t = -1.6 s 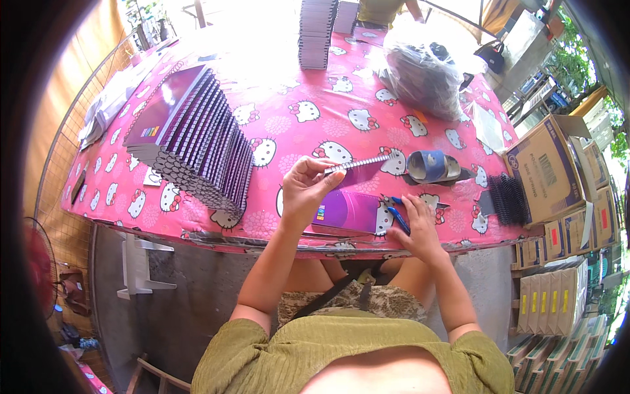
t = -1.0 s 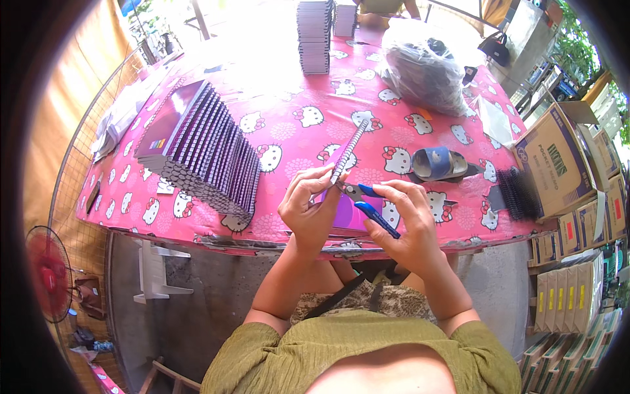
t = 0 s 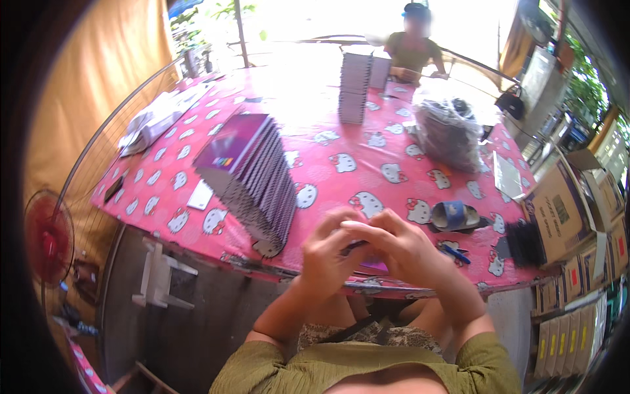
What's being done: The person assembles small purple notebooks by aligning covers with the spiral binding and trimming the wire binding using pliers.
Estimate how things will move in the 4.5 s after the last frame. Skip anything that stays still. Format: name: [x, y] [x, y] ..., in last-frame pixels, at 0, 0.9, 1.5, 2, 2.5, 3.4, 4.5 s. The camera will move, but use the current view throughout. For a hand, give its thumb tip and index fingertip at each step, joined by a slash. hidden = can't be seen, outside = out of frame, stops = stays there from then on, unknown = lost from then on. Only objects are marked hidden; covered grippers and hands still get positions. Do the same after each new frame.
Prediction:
purple spiral notebook: [352, 246] [234, 142] stops
purple spiral notebook: [374, 264] [374, 264] [380, 256] [385, 254] [382, 253] [384, 254] [381, 249]
left hand: [366, 241]/[360, 226] [170, 218]/[153, 200] [367, 254]/[369, 224] [388, 247]/[388, 238] [390, 244]/[388, 241] [399, 246]/[394, 240] [394, 244]/[391, 232]
right hand: [371, 249]/[356, 218] [362, 214]/[368, 188] [390, 256]/[401, 249] [396, 253]/[405, 241] [505, 240]/[510, 237] [412, 239]/[415, 235] [410, 243]/[413, 237]

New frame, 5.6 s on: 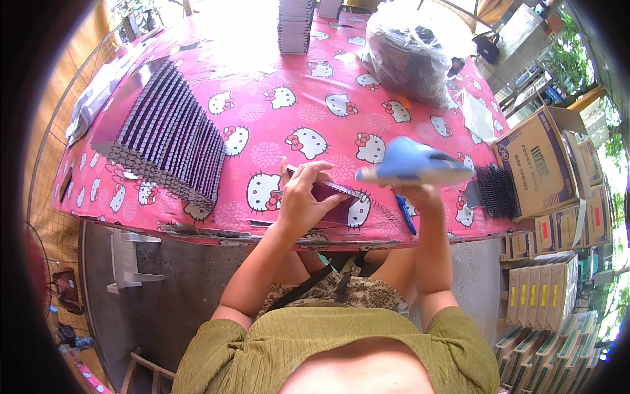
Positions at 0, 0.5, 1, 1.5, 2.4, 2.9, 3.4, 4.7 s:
purple spiral notebook: [329, 197] [325, 195] [329, 190] [315, 161] [285, 129] [135, 93] [125, 96] [125, 96]
purple spiral notebook: hidden hidden [295, 206] [295, 206] [295, 206] [295, 206] [319, 200] [369, 193]
blue-handled pliers: [405, 210] [405, 210] [405, 210] [405, 210] [352, 195] [419, 194] stops
blue slide sandal: [413, 165] [365, 166] [337, 142] [428, 148] stops
black spiral binding coil: [369, 201] [336, 186] [332, 179] [323, 155] [292, 106] [149, 94] [142, 95] [142, 95]
left hand: [341, 197]/[329, 165] [319, 184]/[307, 158] [297, 173]/[297, 155] [309, 169]/[297, 163] [225, 147]/[209, 161] [97, 115]/[91, 119] [218, 173]/[193, 131] [344, 192]/[343, 190]
right hand: [381, 189]/[377, 168] [372, 178]/[369, 162] [369, 152]/[364, 134] [409, 199]/[427, 177] [361, 207]/[355, 188] [361, 194]/[373, 168] [340, 206]/[347, 184] [471, 178]/[474, 176]

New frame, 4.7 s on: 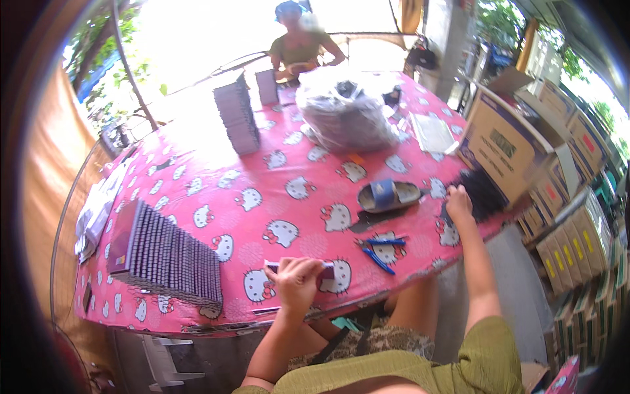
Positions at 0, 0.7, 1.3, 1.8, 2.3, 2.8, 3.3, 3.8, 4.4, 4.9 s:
blue slide sandal: [388, 195] [388, 195] [388, 195] [388, 195] [388, 195] [388, 195] [388, 195] [395, 181] [368, 227] [325, 235]
black spiral binding coil: hidden [339, 261] [336, 262] [334, 261] [336, 261] [337, 261] [328, 264] [340, 264] [342, 267] [318, 263]
left hand: [322, 266]/[320, 265] [327, 266]/[325, 262] [326, 266]/[324, 261] [324, 266]/[322, 260] [324, 265]/[322, 258] [322, 266]/[318, 256] [318, 267]/[317, 260] [322, 270]/[310, 257] [321, 270]/[305, 248] [288, 266]/[279, 251]
right hand: [447, 197]/[449, 193] [340, 263]/[337, 255] [339, 268]/[337, 259] [336, 254]/[338, 250] [337, 261]/[333, 254] [339, 265]/[341, 255] [333, 265]/[335, 260] [405, 200]/[407, 184] [352, 251]/[347, 236] [331, 243]/[322, 230]

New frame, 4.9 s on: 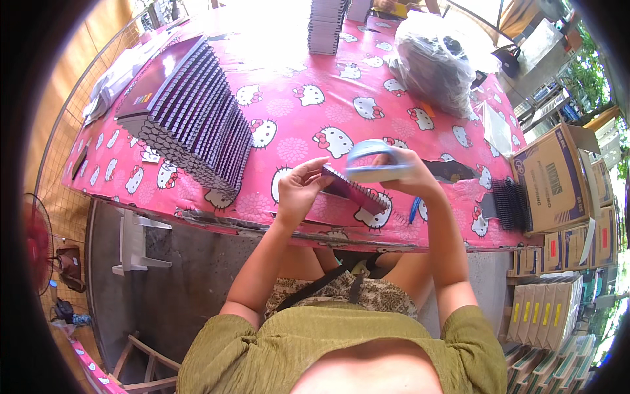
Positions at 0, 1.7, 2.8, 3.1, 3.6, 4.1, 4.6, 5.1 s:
purple spiral notebook: [349, 191] [347, 166] [297, 198] [155, 38] [155, 70] stops
blue-handled pliers: [415, 208] [365, 203] [407, 200] stops
blue slide sandal: [378, 163] [437, 168] stops
clear plastic bag of black coils: [433, 67] [433, 67] [433, 67] [433, 67] [433, 67] [448, 72] [436, 66] [425, 61]
black spiral binding coil: [358, 187] [352, 159] [229, 80] [185, 58] [176, 78] stops
left hand: [329, 177]/[326, 158] [341, 178]/[334, 175] [310, 184]/[301, 174] [76, 137]/[107, 103] [70, 257]/[50, 211] [447, 9]/[423, 20] [405, 20]/[405, 19] outside/[417, 4]
right hand: [381, 173]/[377, 156] [369, 223]/[379, 190] [327, 187]/[299, 158] [195, 20]/[208, 8] [368, 38]/[390, 20] [453, 57]/[450, 47] [473, 48]/[474, 62] [480, 37]/[478, 37]

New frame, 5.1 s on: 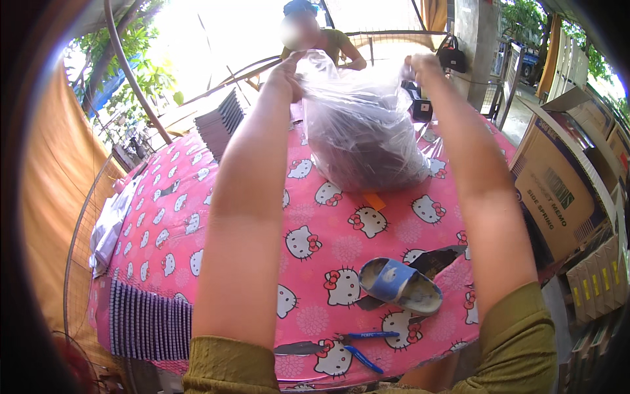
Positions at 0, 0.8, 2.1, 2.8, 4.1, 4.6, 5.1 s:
blue-handled pliers: [358, 345] [358, 345] [358, 345] [248, 334] [143, 330] [148, 332] [152, 336]
left hand: [301, 51]/[312, 69] [268, 107]/[274, 110] [294, 89]/[298, 70] [117, 359]/[99, 349] [125, 347]/[123, 350] [125, 347]/[121, 345] [133, 346]/[127, 346]
right hand: [405, 59]/[403, 60] [437, 100]/[433, 94] [375, 322]/[360, 265] [246, 357]/[255, 326] [144, 349]/[153, 313] [146, 351]/[164, 323] [149, 355]/[166, 325]

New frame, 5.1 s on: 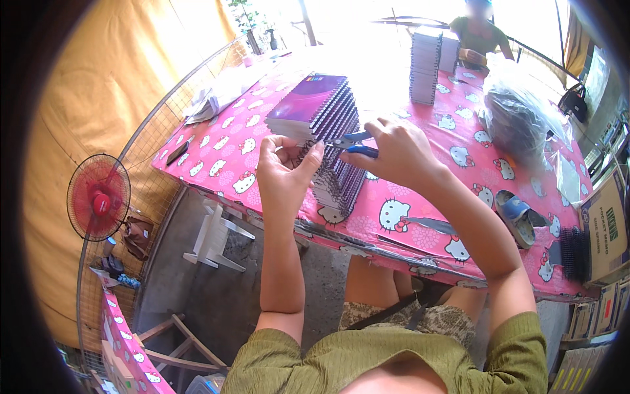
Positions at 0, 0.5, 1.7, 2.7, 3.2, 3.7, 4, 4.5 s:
blue-handled pliers: [352, 143] [348, 152] [353, 163] [355, 177] [364, 182] stops
bunch of black wire offcuts: [294, 156] [296, 160] [303, 171] [304, 179] [300, 187] [306, 189] [306, 190] [312, 193]
left hand: [314, 143]/[295, 143] [319, 150]/[298, 148] [319, 165]/[301, 160] [325, 174]/[306, 166] [326, 181]/[307, 173] [328, 185]/[310, 177] [329, 187]/[309, 178] [335, 191]/[312, 179]
right hand: [340, 155]/[376, 140] [340, 163]/[375, 150] [346, 174]/[375, 159] [354, 191]/[378, 178] [356, 192]/[381, 179] [357, 192]/[382, 179] [355, 199]/[380, 188] [356, 197]/[377, 176]

